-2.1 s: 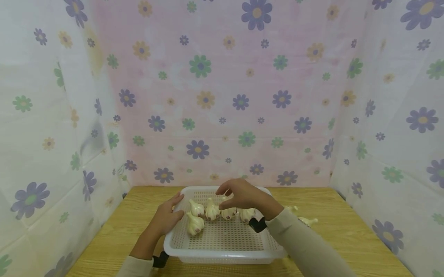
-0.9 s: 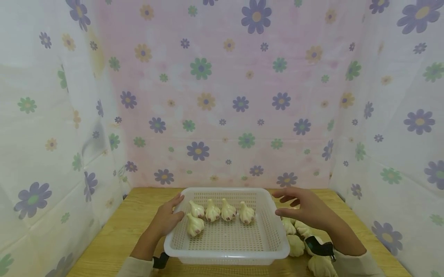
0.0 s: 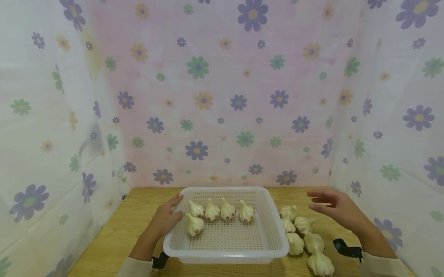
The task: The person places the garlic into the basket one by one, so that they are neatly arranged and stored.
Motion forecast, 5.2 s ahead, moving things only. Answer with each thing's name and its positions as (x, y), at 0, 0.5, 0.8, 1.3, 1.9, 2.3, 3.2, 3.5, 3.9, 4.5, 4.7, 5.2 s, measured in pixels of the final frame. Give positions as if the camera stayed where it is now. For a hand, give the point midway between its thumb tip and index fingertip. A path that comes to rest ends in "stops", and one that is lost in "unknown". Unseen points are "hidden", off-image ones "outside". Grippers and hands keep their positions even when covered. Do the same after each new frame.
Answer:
white garlic bulb: (303, 225) (303, 225) (303, 225) (303, 225) (303, 224) (303, 224) (310, 216) (310, 213) (311, 212) (310, 208) (310, 207) (301, 200)
right hand: (314, 200) (315, 208) (316, 211) (315, 214) (310, 219) (310, 220) (315, 210) (318, 208) (318, 205) (314, 202) (313, 202) (305, 194)

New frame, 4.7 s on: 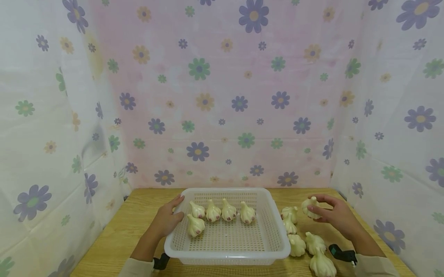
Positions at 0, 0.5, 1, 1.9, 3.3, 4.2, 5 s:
white garlic bulb: (312, 209) (302, 201) (282, 187) (258, 188) (229, 206) (219, 221) (215, 226)
right hand: (315, 203) (306, 195) (284, 184) (258, 185) (229, 203) (221, 217) (217, 222)

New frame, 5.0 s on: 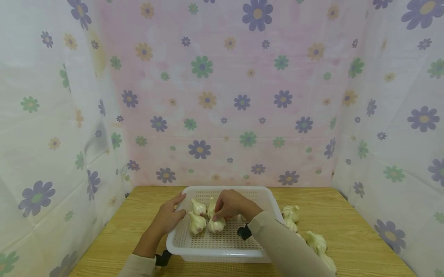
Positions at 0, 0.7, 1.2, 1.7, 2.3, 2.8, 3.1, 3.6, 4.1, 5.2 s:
right hand: (218, 219) (218, 220) (218, 228) (220, 225) (219, 225) (222, 228) (221, 225) (226, 212) (244, 205) (309, 216)

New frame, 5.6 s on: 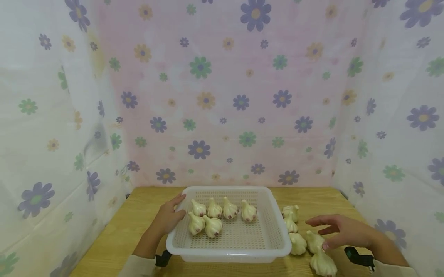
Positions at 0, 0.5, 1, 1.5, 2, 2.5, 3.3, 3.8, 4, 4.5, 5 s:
white garlic bulb: (316, 242) (316, 243) (318, 235) (317, 236) (319, 236) (315, 239) (318, 235) (316, 231) (316, 223) (313, 214) (294, 201)
right hand: (319, 231) (317, 241) (319, 232) (319, 234) (319, 232) (320, 240) (322, 233) (324, 228) (324, 222) (319, 211) (300, 199)

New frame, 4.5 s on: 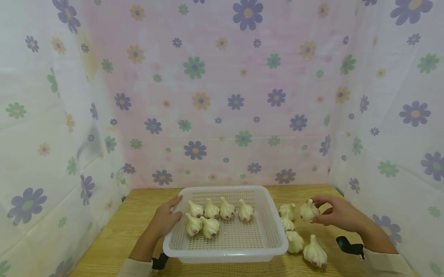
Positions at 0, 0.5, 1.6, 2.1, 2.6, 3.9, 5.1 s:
white garlic bulb: (309, 212) (291, 199) (255, 201) (243, 206) (236, 214) (229, 224) (229, 224)
right hand: (315, 209) (296, 197) (260, 199) (248, 202) (239, 212) (233, 222) (234, 223)

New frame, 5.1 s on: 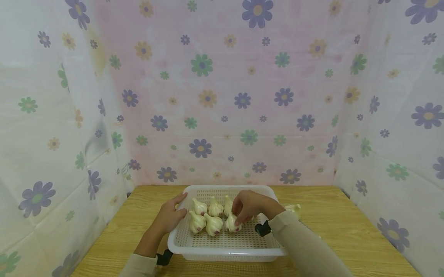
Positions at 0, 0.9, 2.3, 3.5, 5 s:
white garlic bulb: (318, 256) (318, 256) (318, 256) (318, 256) (316, 232)
right hand: (239, 222) (239, 219) (279, 207) (324, 216) (322, 220)

